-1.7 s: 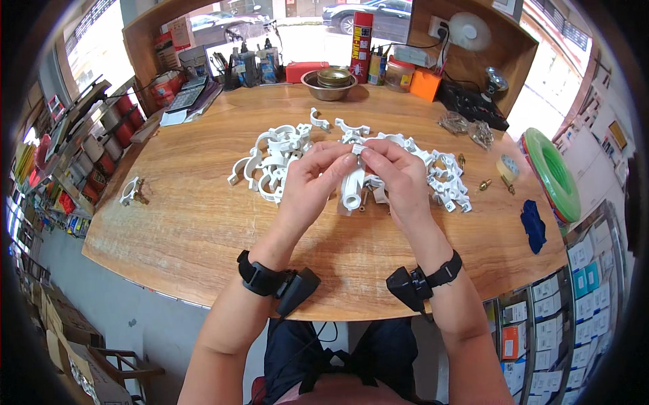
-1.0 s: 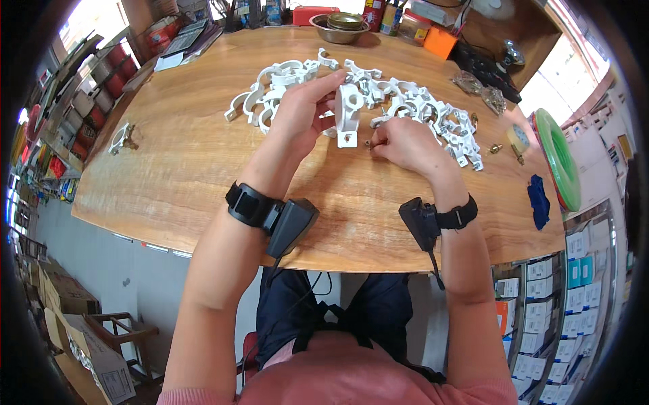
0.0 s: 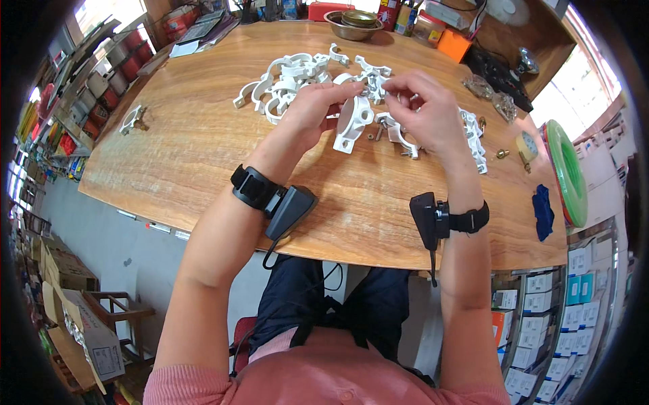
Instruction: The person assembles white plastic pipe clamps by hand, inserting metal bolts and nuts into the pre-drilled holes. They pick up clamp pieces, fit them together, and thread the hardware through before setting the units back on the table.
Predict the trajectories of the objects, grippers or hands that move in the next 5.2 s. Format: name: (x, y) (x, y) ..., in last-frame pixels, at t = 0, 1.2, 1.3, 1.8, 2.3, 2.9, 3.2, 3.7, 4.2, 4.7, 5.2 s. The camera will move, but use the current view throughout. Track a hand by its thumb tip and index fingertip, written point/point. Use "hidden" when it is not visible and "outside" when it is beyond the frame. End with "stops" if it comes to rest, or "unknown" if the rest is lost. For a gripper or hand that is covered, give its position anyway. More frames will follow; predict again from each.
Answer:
small metal nut: (386, 93) hidden hidden hidden (371, 99) (370, 98) (369, 97) stops
right hand: (391, 104)/(389, 95) (368, 100)/(368, 94) (368, 100)/(368, 95) (379, 103)/(374, 93) (377, 105)/(374, 96) (376, 102)/(374, 94) (376, 102)/(373, 94) (373, 101)/(374, 91) stops

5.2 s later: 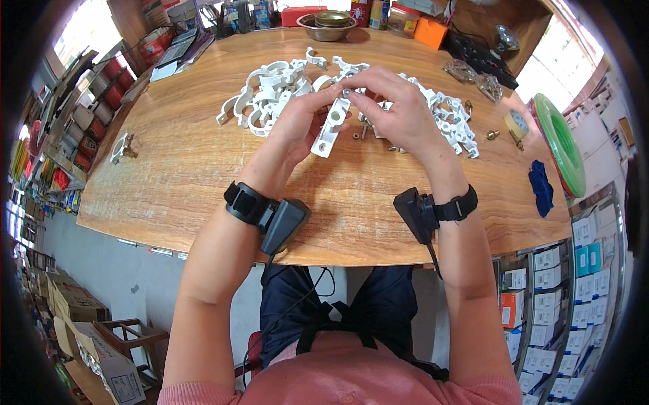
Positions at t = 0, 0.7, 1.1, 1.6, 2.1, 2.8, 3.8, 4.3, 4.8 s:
right hand: (350, 99)/(348, 88) (350, 97)/(348, 87) (350, 98)/(350, 87) (351, 93)/(353, 84) (356, 85)/(358, 77) (357, 94)/(361, 89) (354, 94)/(360, 81) (360, 92)/(356, 81) (355, 95)/(357, 81)

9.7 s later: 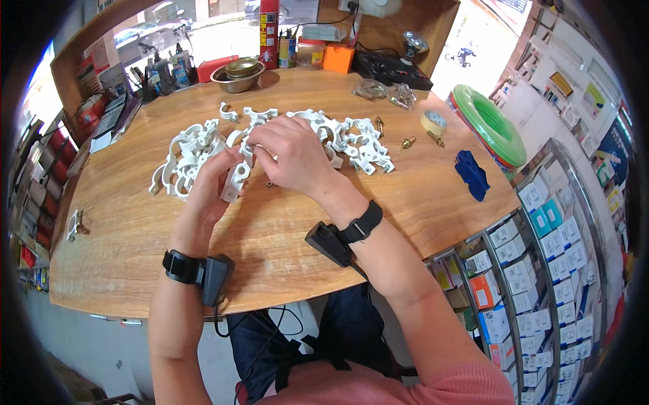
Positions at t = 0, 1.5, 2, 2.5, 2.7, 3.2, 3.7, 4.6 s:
white plastic pipe clamp: (237, 175) (239, 178) (243, 177) (238, 176) (238, 174) (237, 174) (246, 173) (251, 173)
left hand: (236, 152)/(246, 152) (239, 155)/(249, 151) (243, 156)/(254, 150) (239, 151)/(246, 149) (235, 149)/(246, 144) (237, 148)/(245, 145) (243, 149)/(253, 146) (250, 153)/(259, 148)

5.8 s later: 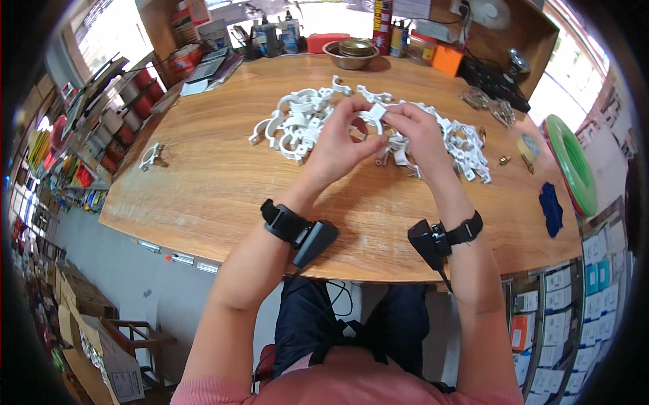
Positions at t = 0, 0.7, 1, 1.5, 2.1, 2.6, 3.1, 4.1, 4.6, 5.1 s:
white plastic pipe clamp: (369, 120) (369, 121) (371, 119) (347, 109) (365, 98) (385, 148) (380, 151) (349, 135) (370, 134) (365, 127)
metal bolt: (385, 158) (385, 158) (385, 158) (385, 158) (385, 158) hidden hidden hidden (380, 118) hidden
left hand: (382, 140)/(370, 108) (388, 140)/(372, 111) (390, 142)/(373, 110) (339, 102)/(330, 88) (364, 109)/(348, 88) (381, 125)/(387, 119) (381, 130)/(388, 139) (334, 104)/(347, 106) (365, 124)/(371, 109) (369, 131)/(372, 116)
right hand: (390, 114)/(384, 118) (390, 116)/(391, 114) (391, 113)/(385, 116) (355, 146)/(370, 125) (387, 112)/(387, 98) (397, 129)/(388, 121) (389, 119)/(384, 115) (383, 150)/(386, 148) (387, 121)/(385, 113) (383, 113)/(383, 110)

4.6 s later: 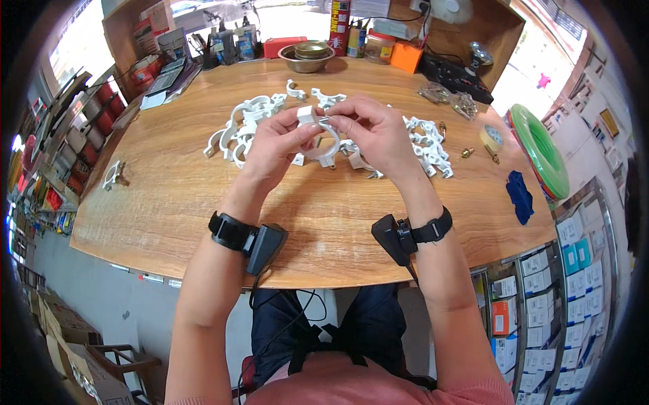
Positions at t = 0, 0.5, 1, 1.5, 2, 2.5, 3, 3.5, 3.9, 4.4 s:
white plastic pipe clamp: (318, 137) (314, 130) (292, 118) (308, 120) (315, 136) (323, 144) (303, 147) (306, 149) (317, 157) (318, 157)
small metal nut: (333, 166) (333, 166) (333, 166) (333, 166) (333, 166) (333, 166) (333, 166) (328, 148) (322, 128) hidden
left hand: (312, 127)/(319, 111) (317, 133)/(321, 118) (296, 121)/(293, 101) (309, 132)/(307, 109) (304, 114)/(313, 114) (308, 112)/(321, 115) (302, 113)/(313, 117) (303, 118)/(311, 122) (318, 123)/(322, 131) (315, 125)/(326, 128)
right hand: (335, 121)/(332, 114) (329, 114)/(330, 111) (303, 130)/(317, 101) (311, 123)/(325, 100) (323, 115)/(319, 104) (328, 113)/(320, 114) (332, 120)/(328, 125) (340, 167)/(338, 163) (331, 127)/(329, 119) (330, 136)/(323, 126)

